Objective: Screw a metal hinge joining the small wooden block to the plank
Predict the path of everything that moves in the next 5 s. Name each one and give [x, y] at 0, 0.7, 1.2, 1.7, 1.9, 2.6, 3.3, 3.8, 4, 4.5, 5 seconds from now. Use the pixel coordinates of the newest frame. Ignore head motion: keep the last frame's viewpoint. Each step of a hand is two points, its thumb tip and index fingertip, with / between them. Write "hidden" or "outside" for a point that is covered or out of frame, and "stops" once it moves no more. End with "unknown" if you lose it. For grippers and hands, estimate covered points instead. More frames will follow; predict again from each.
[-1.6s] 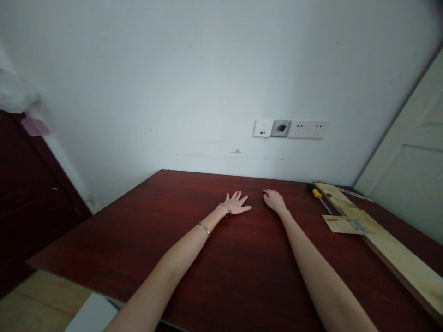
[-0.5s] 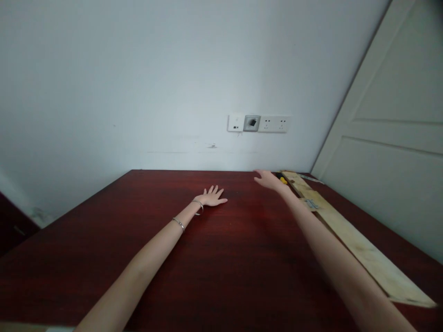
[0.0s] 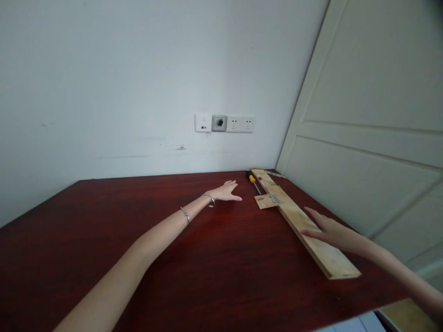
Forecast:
wooden plank with hinged small block: [293, 212] [292, 213] [294, 208] [250, 212] [224, 220] [195, 227] stops
left hand: [242, 201]/[237, 186] [269, 211]/[267, 198] [268, 210]/[264, 195] [223, 214]/[226, 196] [197, 220]/[202, 203] [168, 226]/[173, 215] [166, 223]/[176, 209] [166, 224]/[178, 208] [165, 225]/[179, 208] [165, 225]/[179, 202] [168, 206]/[179, 189]
right hand: [300, 227]/[300, 207] [305, 238]/[309, 218] [311, 243]/[315, 224] [263, 253]/[270, 233] [232, 263]/[241, 242] [192, 272]/[202, 260] [188, 265]/[197, 255] [188, 264]/[197, 255] [186, 264]/[197, 253] [216, 222]/[224, 205] unknown

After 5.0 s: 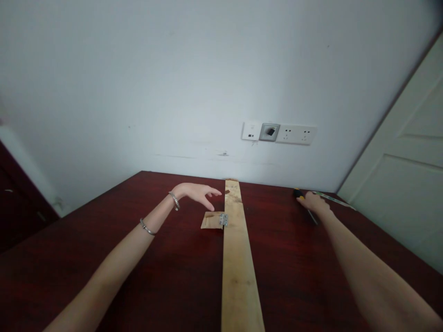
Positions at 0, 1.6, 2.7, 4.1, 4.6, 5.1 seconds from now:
black and yellow screwdriver: hidden [242, 179] [236, 185] [232, 189] stops
left hand: [214, 211]/[223, 195] [213, 184]/[214, 186] [215, 235]/[219, 207] [214, 234]/[220, 214] stops

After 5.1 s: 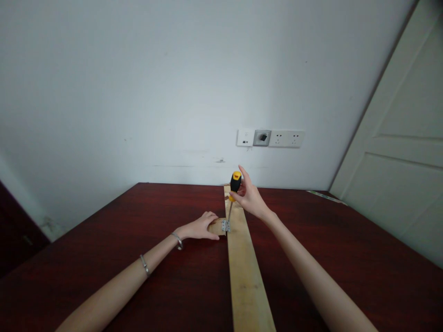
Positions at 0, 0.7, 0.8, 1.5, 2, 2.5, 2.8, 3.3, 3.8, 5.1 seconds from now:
right hand: [232, 193]/[238, 166] [229, 191]/[231, 168] [227, 190]/[229, 170] [230, 184]/[224, 173] [231, 183]/[226, 171] [232, 185]/[223, 173] [230, 184]/[225, 170] stops

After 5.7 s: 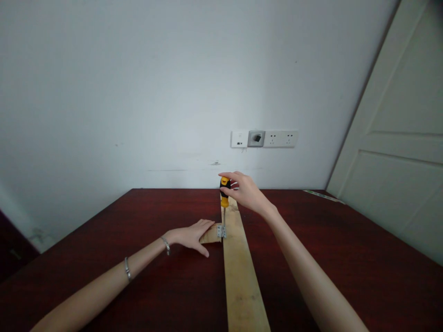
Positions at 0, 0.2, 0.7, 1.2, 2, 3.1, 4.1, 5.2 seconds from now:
left hand: [208, 259]/[217, 224] [210, 256]/[215, 221] [211, 247]/[214, 223] stops

